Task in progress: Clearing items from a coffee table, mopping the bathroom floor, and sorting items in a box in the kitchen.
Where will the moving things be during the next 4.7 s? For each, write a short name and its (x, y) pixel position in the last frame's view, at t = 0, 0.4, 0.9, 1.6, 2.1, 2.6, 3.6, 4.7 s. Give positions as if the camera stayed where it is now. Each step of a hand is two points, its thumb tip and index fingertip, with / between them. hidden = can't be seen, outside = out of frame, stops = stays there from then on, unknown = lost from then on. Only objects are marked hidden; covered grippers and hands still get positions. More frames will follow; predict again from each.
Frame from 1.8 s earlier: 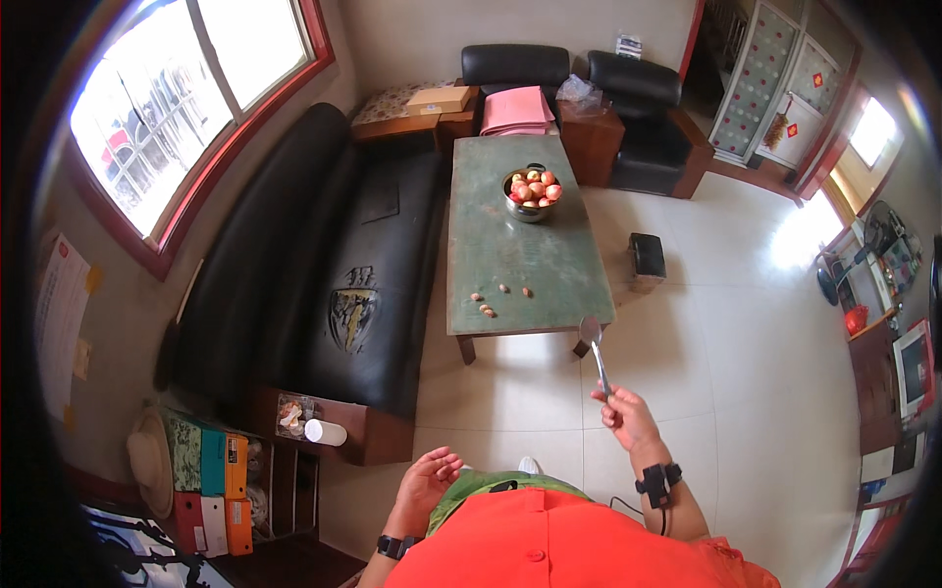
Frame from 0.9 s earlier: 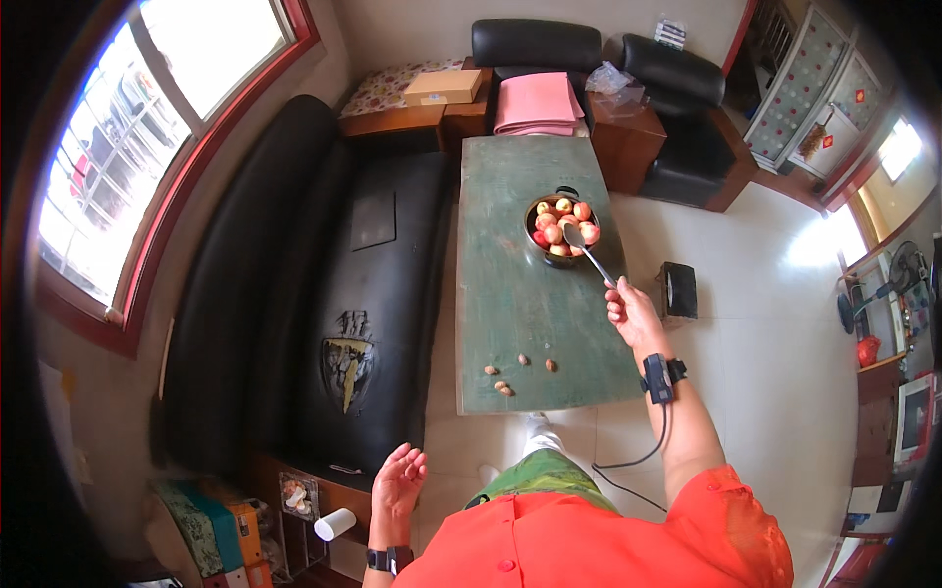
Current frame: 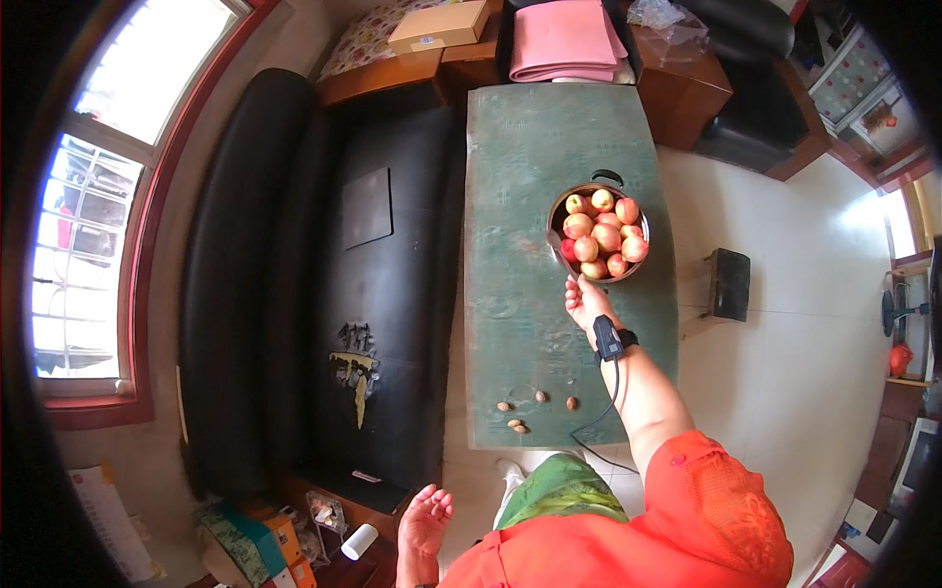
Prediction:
left hand: (426, 497)/(430, 488) (437, 502)/(439, 494) (453, 517)/(456, 508) outside outside outside outside outside
right hand: (581, 273)/(570, 278) (568, 287)/(555, 293) (528, 426)/(524, 432) (450, 561)/(464, 568) outside outside outside outside

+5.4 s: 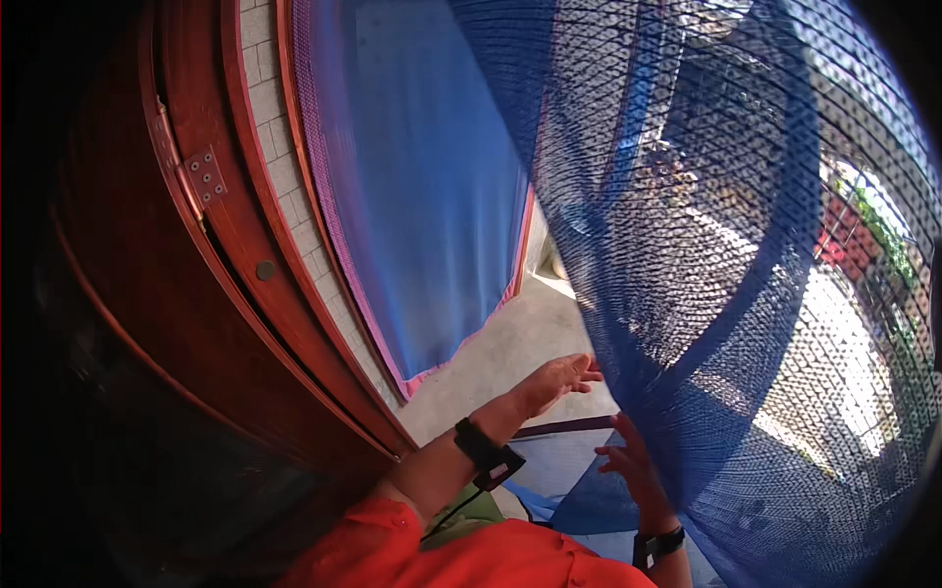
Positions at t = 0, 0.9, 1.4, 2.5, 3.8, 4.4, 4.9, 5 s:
blue door curtain with pink trim: (419, 191) (462, 105) (573, 107) hidden hidden hidden hidden hidden
left hand: (563, 349)/(578, 344) (479, 210)/(486, 209) (488, 180)/(493, 180) (388, 193)/(391, 192) unknown
right hand: (619, 455)/(626, 425) (547, 232)/(542, 231) (638, 160)/(641, 156) (447, 158)/(444, 163) (340, 144)/(338, 147) (316, 149)/(314, 151) (302, 142)/(300, 145) (300, 144)/(298, 146)

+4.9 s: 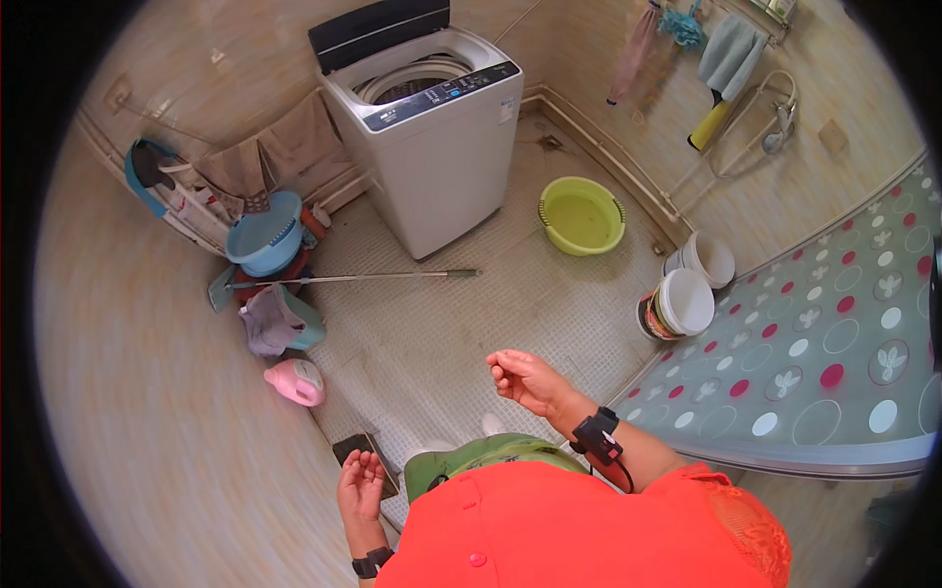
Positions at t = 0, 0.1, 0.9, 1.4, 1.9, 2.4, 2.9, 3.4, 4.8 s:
flat mop with metal handle: (347, 278) (347, 278) (347, 278) (347, 278) (347, 278) (347, 278) (328, 289) (329, 295) (272, 196)
left hand: (354, 461)/(354, 452) (338, 441)/(337, 431) (286, 305)/(291, 301) (296, 268)/(300, 267) (301, 273)/(303, 277) (304, 286)/(307, 285) (323, 301)/(326, 293) (320, 300)/(320, 300) (247, 210)/(246, 206)
right hand: (503, 354)/(494, 363) (487, 342)/(478, 350) (417, 271)/(409, 275) (416, 215)/(408, 220) (392, 226)/(387, 229) (375, 226)/(370, 229) (421, 267)/(416, 270) (419, 279)/(414, 283) (348, 169)/(345, 179)

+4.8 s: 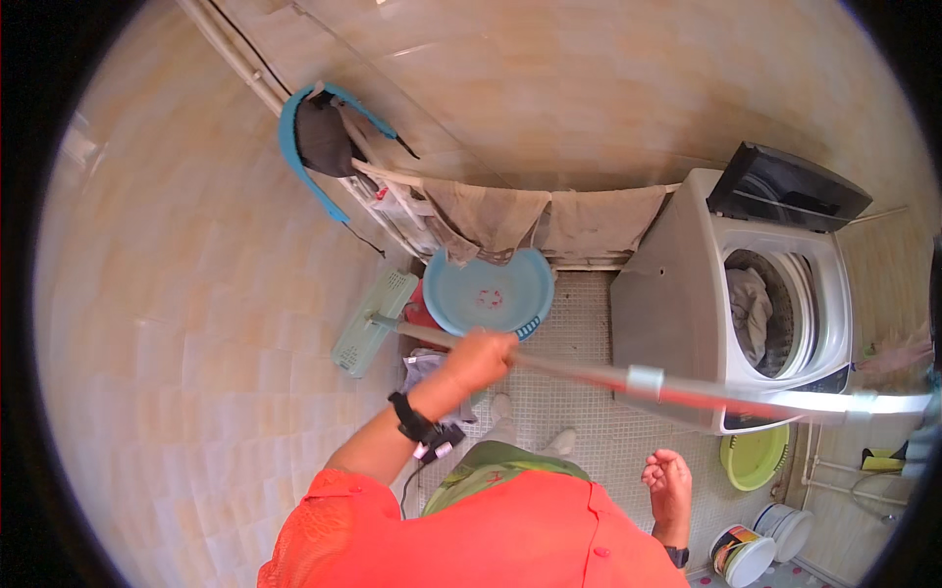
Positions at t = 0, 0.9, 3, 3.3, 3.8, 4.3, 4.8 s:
flat mop with metal handle: (552, 367) (312, 214) (296, 217) (291, 212) (250, 228) (237, 341) (297, 445)
left hand: (504, 360)/(504, 353) (358, 243)/(355, 252) (361, 253)/(356, 252) (351, 244)/(346, 244) (272, 226)/(272, 228) (166, 290)/(185, 303) (160, 410)/(195, 424)
right hand: (674, 458)/(660, 452) (611, 402)/(600, 396) (581, 392)/(572, 388) (582, 394)/(573, 390) (558, 365)/(550, 365) (512, 410)/(511, 416) (578, 430)/(580, 433)

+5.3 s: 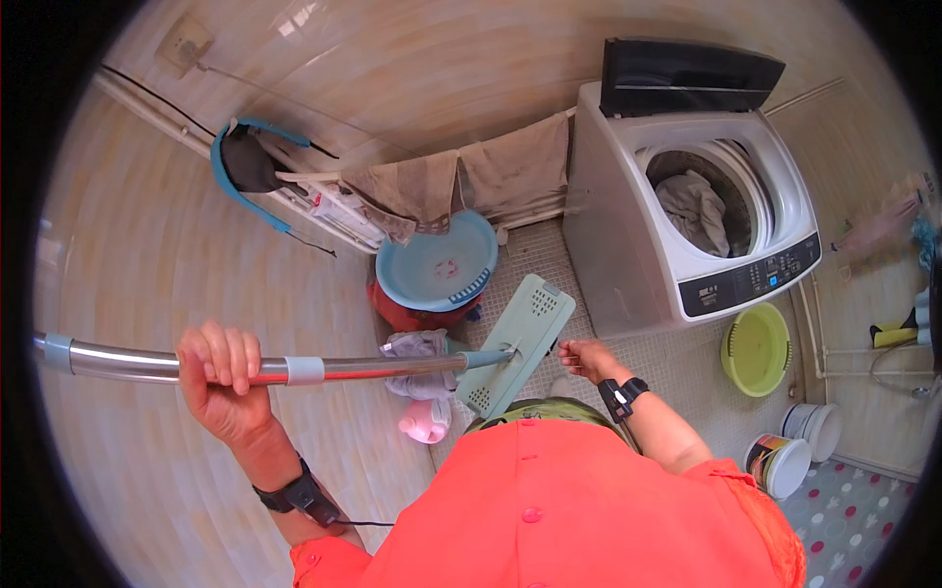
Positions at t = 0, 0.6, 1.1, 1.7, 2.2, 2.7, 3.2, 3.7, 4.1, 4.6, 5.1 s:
flat mop with metal handle: (302, 370) (298, 383) (298, 367) (317, 343) (279, 326) (229, 309) (223, 281) (217, 261) (223, 201) (223, 201) hidden
left hand: (178, 346)/(205, 378) (138, 360)/(168, 394) (147, 355)/(176, 384) (264, 304)/(276, 339) (208, 289)/(220, 307) (193, 271)/(188, 282) (242, 274)/(228, 269) (267, 262)/(259, 257) (273, 243)/(269, 248) (435, 298)/(443, 297) (541, 308)/(548, 309)
right hand: (570, 341)/(563, 345) (598, 316)/(590, 316) (576, 305)/(571, 309) (521, 322)/(525, 318) (537, 313)/(530, 310) (549, 323)/(542, 326) (537, 328)/(531, 332) (523, 323)/(519, 327) (536, 322)/(531, 325) (577, 346)/(571, 343) (664, 411)/(654, 401)

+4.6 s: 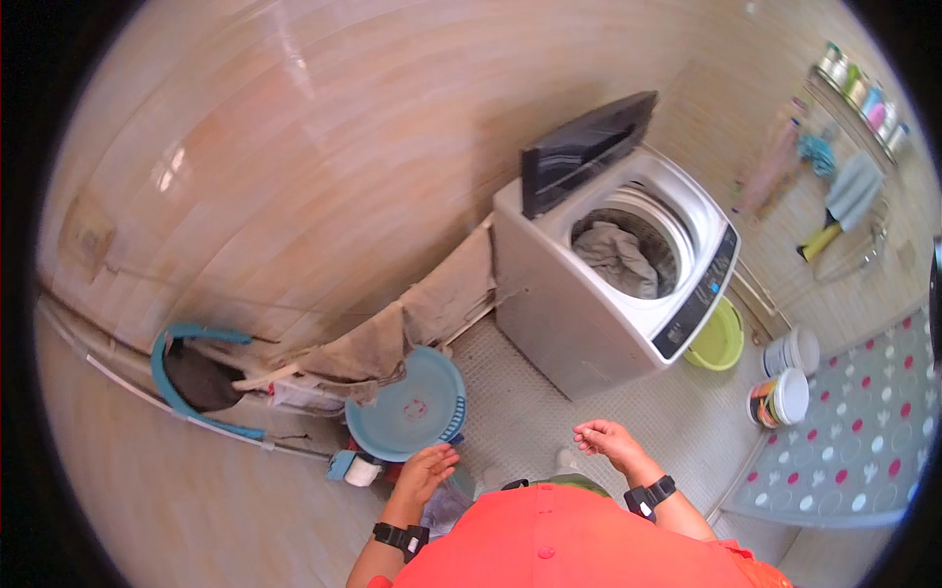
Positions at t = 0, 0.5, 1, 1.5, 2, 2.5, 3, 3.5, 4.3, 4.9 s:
left hand: (438, 450)/(443, 446) (545, 419)/(549, 416) (626, 428)/(628, 434) (690, 476)/(690, 481) (745, 549)/(743, 554) (791, 544)/(789, 548) (806, 555)/(804, 558) (827, 556)/(826, 558) (867, 484)/(866, 486) (878, 448)/(878, 447)
right hand: (587, 431)/(578, 430) (682, 437)/(670, 434) (712, 509)/(702, 512) (703, 565)/(698, 561) outside outside outside outside (876, 523)/(874, 522) unknown

